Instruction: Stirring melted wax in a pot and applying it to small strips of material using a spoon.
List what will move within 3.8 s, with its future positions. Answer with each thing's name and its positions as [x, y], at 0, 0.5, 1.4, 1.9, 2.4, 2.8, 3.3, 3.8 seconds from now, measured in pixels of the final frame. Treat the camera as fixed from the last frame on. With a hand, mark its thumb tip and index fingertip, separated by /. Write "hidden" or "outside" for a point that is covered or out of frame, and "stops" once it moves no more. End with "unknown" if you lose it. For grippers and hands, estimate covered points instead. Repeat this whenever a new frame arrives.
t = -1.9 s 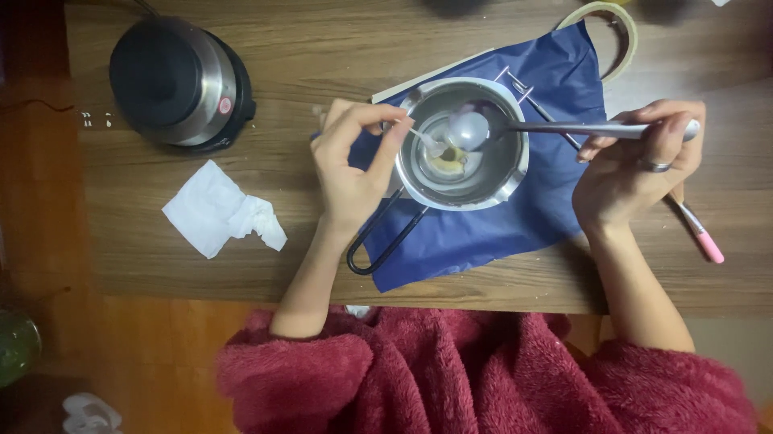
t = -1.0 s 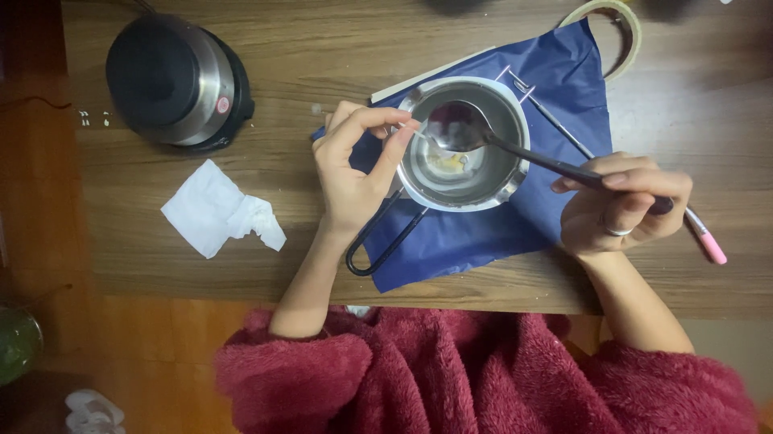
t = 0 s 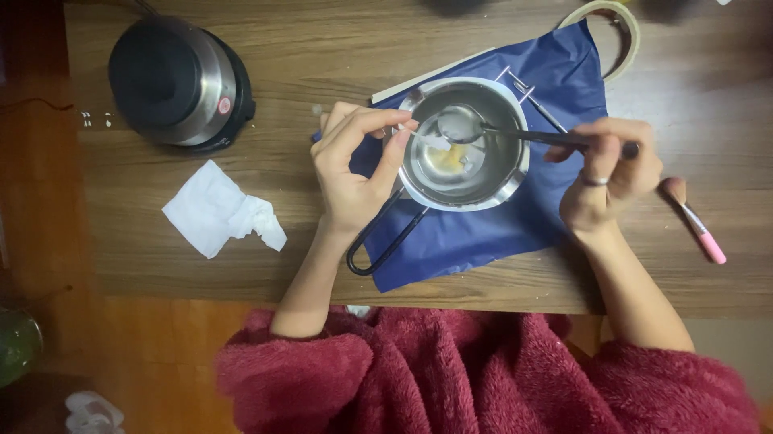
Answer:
long metal spoon: [537, 136] [523, 146] [550, 145] [528, 177] [531, 151] [521, 144] [561, 136] [552, 153]
right hand: [612, 137]/[585, 131] [590, 115]/[560, 126] [646, 158]/[616, 150] [608, 231]/[592, 205] [598, 163]/[609, 149] [586, 113]/[559, 125] [672, 111]/[625, 119] [647, 181]/[618, 164]

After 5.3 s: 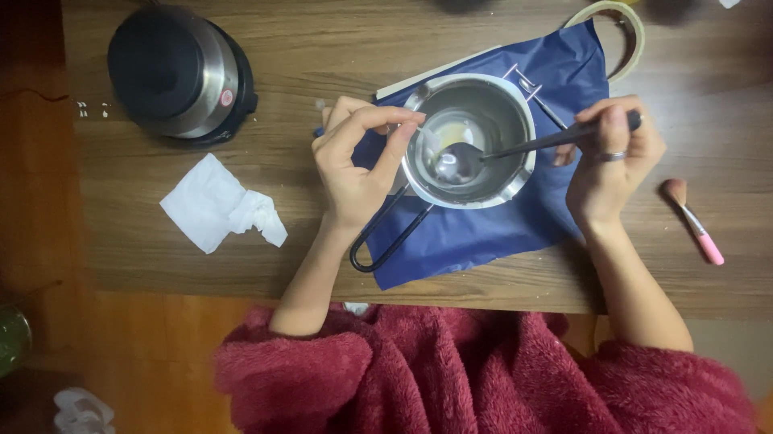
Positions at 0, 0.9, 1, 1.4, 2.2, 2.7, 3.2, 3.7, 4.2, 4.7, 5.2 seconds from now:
long metal spoon: [537, 143] [548, 161] [546, 163] [532, 169] [547, 149] [546, 147] [546, 145] [541, 147] [529, 149] [515, 148] [526, 143]
white waxy strip on a thin stick: [429, 139] [431, 131] [432, 131] [434, 135] [417, 130] [411, 129] [418, 114] [413, 117] [413, 126] [419, 111] [415, 53]
left hand: [412, 120]/[415, 121] [404, 112]/[406, 116] [403, 112]/[405, 116] [400, 111]/[402, 115] [349, 92]/[353, 89] [351, 89]/[351, 89] [364, 97]/[361, 87] [372, 113]/[368, 95] [373, 115]/[372, 99] [363, 104]/[361, 92] [375, 106]/[380, 92]
right hand: [614, 108]/[582, 121] [630, 208]/[609, 179] [631, 217]/[611, 184] [598, 235]/[579, 207] [624, 146]/[593, 142] [627, 133]/[592, 139] [630, 130]/[593, 136] [622, 133]/[590, 140] [605, 133]/[574, 138] [587, 121]/[553, 129] [610, 103]/[571, 116]

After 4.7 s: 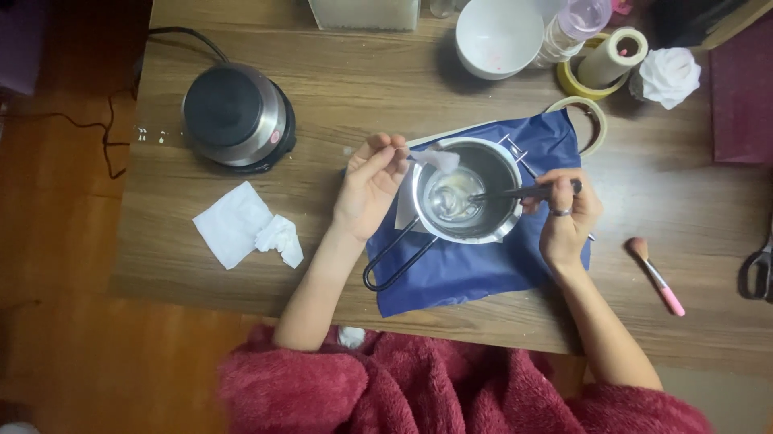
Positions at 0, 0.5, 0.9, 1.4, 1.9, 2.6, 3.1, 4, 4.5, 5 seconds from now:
long metal spoon: [510, 194] [518, 192] [551, 195] [563, 184] [550, 184] [533, 201] [529, 208] [527, 181] [526, 194] [542, 188]
white waxy strip on a thin stick: [434, 158] [434, 114] [461, 156] [445, 173] [449, 170] [448, 180] [450, 182] [452, 175] [445, 173] [456, 181]
left hand: [389, 148]/[389, 139] [399, 150]/[404, 141] [415, 160]/[415, 162] [420, 166]/[423, 177] [441, 175]/[439, 170] [440, 173]/[442, 174] [439, 174]/[442, 173] [433, 171]/[437, 168] [427, 168]/[431, 161] [436, 175]/[443, 173]
right hand: [566, 176]/[540, 182] [584, 165]/[554, 173] [629, 171]/[600, 178] [658, 179]/[621, 182] [637, 187]/[603, 186] [584, 224]/[559, 215] [579, 245]/[554, 228] [568, 178]/[546, 181] [589, 166]/[557, 179] [621, 196]/[586, 197]

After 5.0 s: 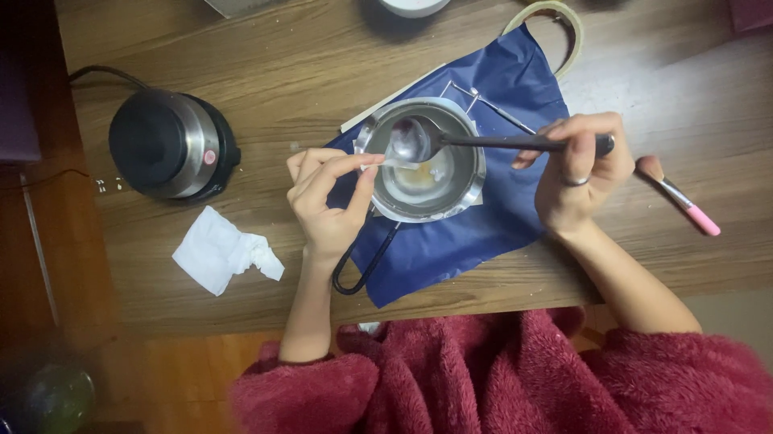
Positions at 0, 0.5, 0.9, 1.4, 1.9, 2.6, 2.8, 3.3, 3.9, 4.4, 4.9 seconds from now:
long metal spoon: [499, 142] [493, 157] [484, 176] [476, 185] [479, 154] [500, 144] [491, 158] [483, 178] [473, 153] stops
right hand: [591, 131]/[555, 138] [575, 163]/[544, 163] [562, 203]/[534, 191] [514, 227]/[497, 208] [521, 115]/[502, 137] [583, 131]/[558, 135] [569, 161]/[546, 158] [556, 208]/[533, 191] [520, 172]/[501, 160] [518, 160]/[499, 151] [516, 161]/[496, 152]

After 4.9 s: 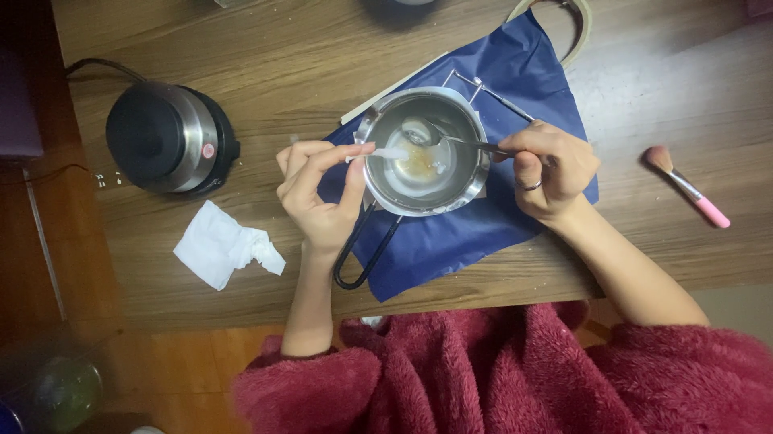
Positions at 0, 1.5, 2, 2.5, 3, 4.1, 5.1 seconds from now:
white waxy strip on a thin stick: [386, 153] [359, 155] [333, 158] [334, 159] [335, 158] [344, 154] [372, 153]
left hand: [360, 154]/[364, 149] [308, 143]/[309, 140] [294, 137]/[294, 128] [295, 138]/[295, 128] [296, 138]/[295, 129] [290, 144]/[286, 136] [337, 159]/[339, 156]
right hand: [519, 152]/[499, 142] [524, 153]/[505, 146] [525, 156]/[509, 149] [519, 156]/[503, 148] [519, 156]/[503, 149] [526, 126]/[506, 126] [534, 138]/[510, 131]

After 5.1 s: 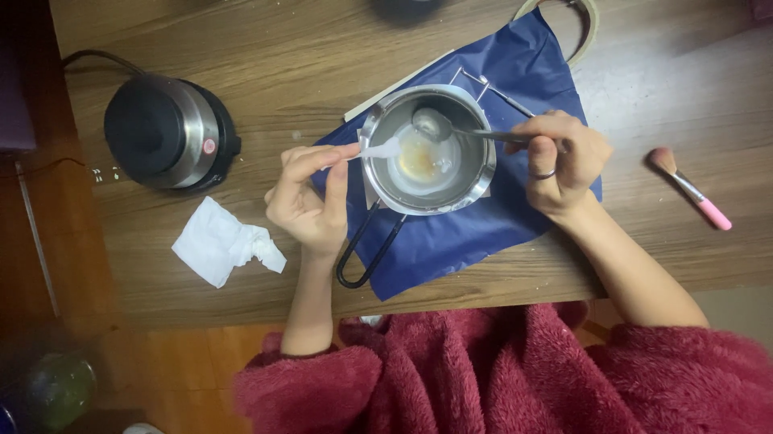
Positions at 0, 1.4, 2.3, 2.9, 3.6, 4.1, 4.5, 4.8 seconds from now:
long metal spoon: [489, 135] [404, 184] [251, 117] [132, 65] [76, 107] [104, 89] stops
steel melting pot with black handle: [428, 149] [428, 149] [431, 122] [189, 87] [118, 136] [124, 137] stops
white waxy strip on a thin stick: [378, 151] [330, 160] [278, 133] [205, 218] [219, 260] [381, 139] [517, 64] [474, 111]
left hand: [342, 156]/[345, 153] [314, 165]/[314, 167] [233, 152]/[236, 146] [168, 256]/[171, 255] [156, 308]/[164, 301] [325, 169]/[324, 177] [438, 91]/[470, 101] [487, 152]/[441, 55]
right hand: [541, 138]/[516, 130] [414, 264]/[399, 240] [417, 218]/[417, 182] [247, 175]/[238, 164] [183, 194]/[187, 192] [343, 174]/[326, 131] [466, 98]/[458, 79] [452, 112]/[451, 102]

